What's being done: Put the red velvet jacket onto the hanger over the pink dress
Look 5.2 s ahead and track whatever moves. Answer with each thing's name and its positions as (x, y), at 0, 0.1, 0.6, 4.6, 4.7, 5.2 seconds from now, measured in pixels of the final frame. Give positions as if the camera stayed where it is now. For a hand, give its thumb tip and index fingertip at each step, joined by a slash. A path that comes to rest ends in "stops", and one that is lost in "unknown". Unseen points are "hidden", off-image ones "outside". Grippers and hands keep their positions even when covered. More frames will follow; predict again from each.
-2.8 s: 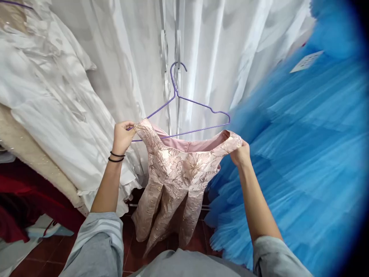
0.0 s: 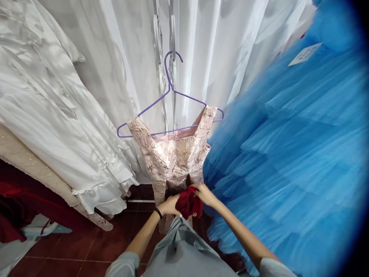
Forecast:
red velvet jacket: (189, 203) (190, 198) (191, 192) (167, 127) (166, 124) (171, 129)
left hand: (183, 219)/(188, 195) (186, 213)/(188, 189) (179, 180)/(168, 178) (122, 117)/(118, 120) (117, 113)/(111, 112) (134, 141)/(127, 145)
right hand: (195, 191)/(189, 193) (197, 183)/(191, 184) (227, 157)/(215, 156) unknown

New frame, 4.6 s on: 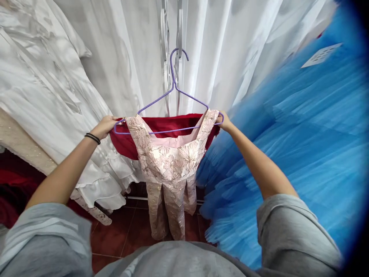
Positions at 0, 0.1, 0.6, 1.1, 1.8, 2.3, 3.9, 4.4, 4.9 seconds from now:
red velvet jacket: (170, 127) (169, 124) (174, 129) (173, 147) (174, 148) (175, 146) (176, 144) (173, 145) (170, 146)
left hand: (125, 115)/(121, 118) (120, 111)/(115, 110) (135, 140)/(129, 143) (175, 133)/(165, 140) (158, 104)/(160, 105) (163, 133)/(172, 133) (166, 137)/(162, 140) (155, 112)/(156, 114) (165, 123)/(167, 107)

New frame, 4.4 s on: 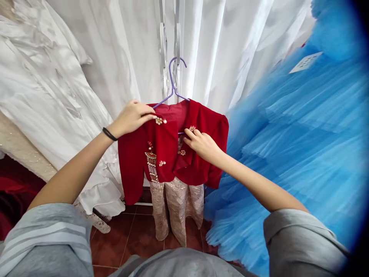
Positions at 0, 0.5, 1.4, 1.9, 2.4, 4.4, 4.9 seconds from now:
pink brocade dress: (178, 192) (178, 192) (178, 192) (178, 192) (178, 192) (177, 174) (177, 170)
left hand: (155, 114)/(156, 117) (165, 124)/(167, 109) (170, 130)/(166, 129) (161, 135)/(153, 139) (156, 135)/(155, 138) (148, 181)/(152, 175) (157, 188)/(156, 181)
right hand: (190, 139)/(186, 139) (191, 150)/(188, 149) (149, 145)/(141, 143) (204, 172)/(198, 180) (201, 173)/(198, 179) unknown

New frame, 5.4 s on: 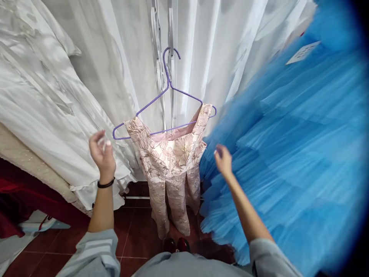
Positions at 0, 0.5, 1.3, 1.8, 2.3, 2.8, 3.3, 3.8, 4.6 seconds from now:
pink brocade dress: (173, 168) (173, 171) hidden hidden (172, 221) (155, 184) (166, 175) (182, 160) (177, 166)
left hand: (115, 141)/(109, 133) (124, 121)/(124, 122) unknown
right hand: (221, 133)/(223, 127) (215, 111)/(212, 113) unknown

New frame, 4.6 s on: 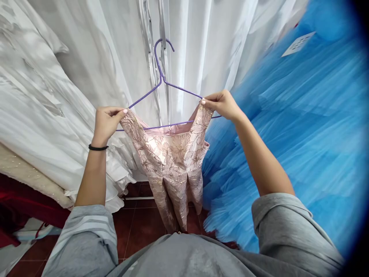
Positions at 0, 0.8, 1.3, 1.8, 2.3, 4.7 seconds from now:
pink brocade dress: (174, 165) (165, 162) stops
red velvet jacket: hidden hidden hidden (176, 211) (184, 179) (51, 206)
left hand: (129, 110)/(128, 112) (131, 174)/(126, 172) unknown
right hand: (200, 102)/(201, 104) (209, 162)/(208, 161) unknown

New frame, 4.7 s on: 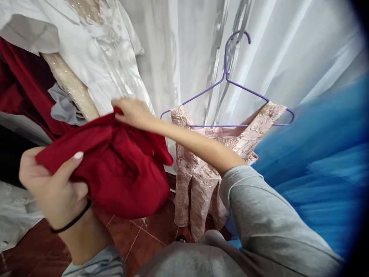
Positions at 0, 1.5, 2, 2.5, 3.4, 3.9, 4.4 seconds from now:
red velvet jacket: (118, 163) (182, 134) (181, 135) (183, 138) (183, 136) (194, 127) (188, 134)
right hand: (122, 113)/(122, 113) (200, 86)/(190, 93) (194, 86)/(189, 84) (255, 110)/(246, 110) (222, 114)/(228, 116) (268, 71)/(263, 71) (249, 96)/(243, 91)

